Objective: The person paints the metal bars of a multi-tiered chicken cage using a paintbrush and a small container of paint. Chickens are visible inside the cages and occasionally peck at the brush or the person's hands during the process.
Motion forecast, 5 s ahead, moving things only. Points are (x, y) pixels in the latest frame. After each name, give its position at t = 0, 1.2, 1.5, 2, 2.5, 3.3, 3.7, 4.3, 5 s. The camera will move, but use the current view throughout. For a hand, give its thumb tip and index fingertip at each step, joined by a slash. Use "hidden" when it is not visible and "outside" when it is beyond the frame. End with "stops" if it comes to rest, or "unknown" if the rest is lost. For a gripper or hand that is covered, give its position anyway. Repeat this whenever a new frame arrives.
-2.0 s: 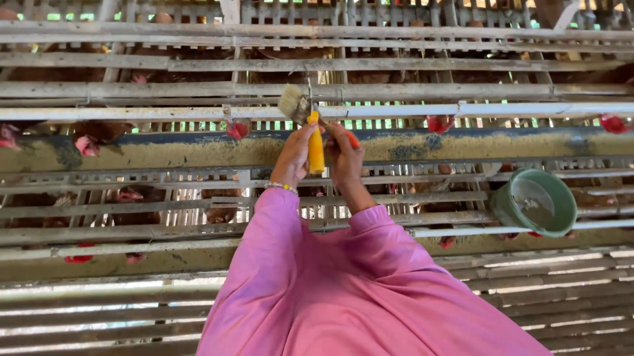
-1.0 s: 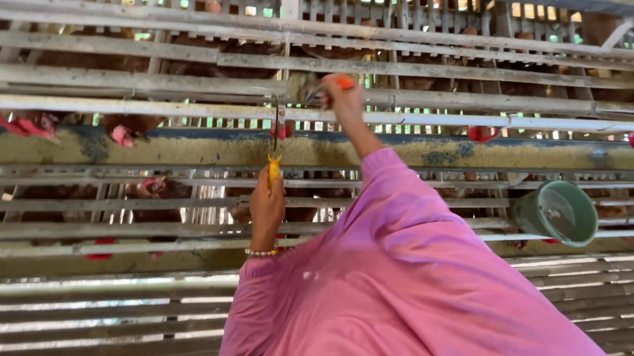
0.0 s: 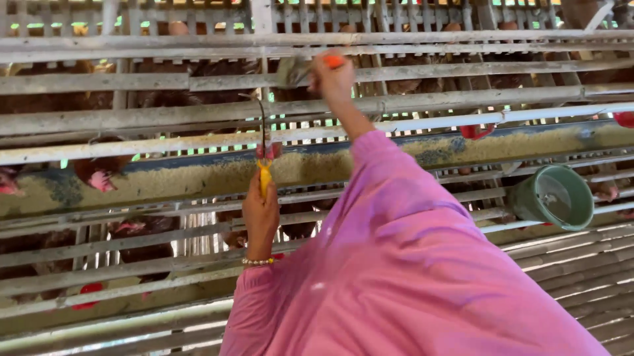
paintbrush with orange handle: (309, 68) (428, 90) (444, 97) (475, 96) (439, 95) (504, 82) (439, 70) (486, 61) (457, 60)
paint roller frame with yellow handle: (265, 156) (304, 175) (336, 177) (377, 160) (396, 161) (393, 157) (394, 152) (407, 142) (407, 141)
left hand: (269, 183)/(265, 172) (307, 201)/(300, 188) (341, 204)/(332, 190) (384, 188)/(371, 176) (402, 187)/(387, 179) (399, 183)/(387, 170) (402, 176)/(389, 164) (416, 165)/(402, 158) (417, 165)/(403, 157)
right hand: (312, 60)/(314, 64) (431, 85)/(428, 89) (449, 95)/(445, 95) (481, 89)/(479, 90) (430, 106)/(429, 102) (502, 82)/(500, 79) (448, 68)/(449, 70) (490, 57)/(490, 54) (465, 62)/(459, 61)

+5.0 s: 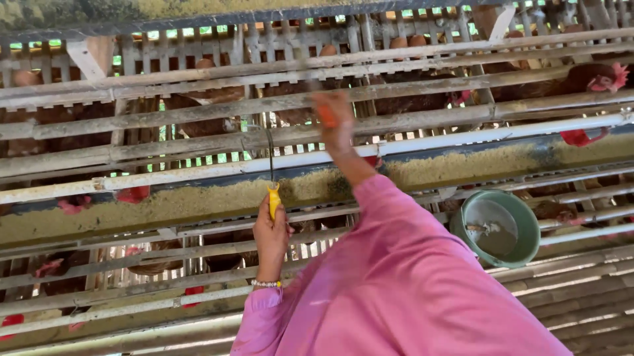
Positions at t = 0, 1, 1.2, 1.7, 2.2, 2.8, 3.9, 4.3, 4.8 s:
paintbrush with orange handle: (316, 91) (321, 96) (375, 81) (407, 77) (451, 86) (408, 112) (530, 239) (489, 239) (537, 247)
paint roller frame with yellow handle: (272, 180) (298, 174) (295, 174) (309, 173) (349, 156) (373, 162) (422, 208) (461, 239) (469, 246)
left hand: (279, 208)/(273, 197) (303, 200)/(295, 190) (300, 201)/(293, 191) (315, 198)/(306, 188) (355, 182)/(344, 173) (377, 188)/(366, 179) (418, 236)/(408, 220) (463, 265)/(450, 249) (473, 271)/(456, 260)
right hand: (322, 93)/(321, 91) (317, 118)/(313, 115) (365, 102)/(363, 99) (400, 102)/(404, 96) (442, 98)/(438, 97) (412, 120)/(412, 113) (544, 245)/(549, 252) (487, 244)/(488, 241) (541, 258)/(539, 252)

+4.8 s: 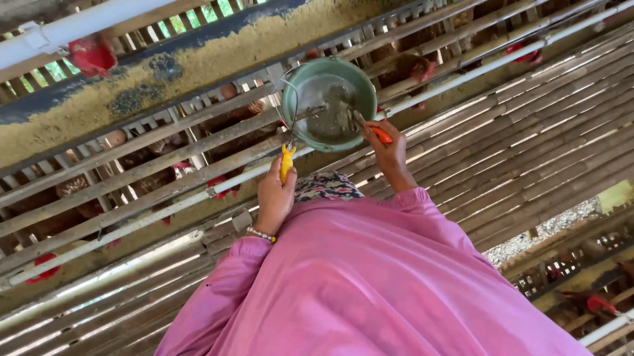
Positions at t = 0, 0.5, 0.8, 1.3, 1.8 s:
paintbrush with orange handle: (361, 121) (361, 129) (361, 131) (354, 136) (356, 125)
paint roller frame with yellow handle: (290, 139) (301, 143) (302, 146) (302, 143) (301, 138)
left hand: (292, 167)/(283, 158) (304, 169)/(294, 158) (306, 171)/(296, 160) (306, 167)/(297, 157) (303, 164)/(296, 155)
right hand: (365, 132)/(363, 126) (366, 139)/(364, 134) (366, 143)/(363, 137) (358, 144)/(355, 138) (359, 134)/(356, 130)

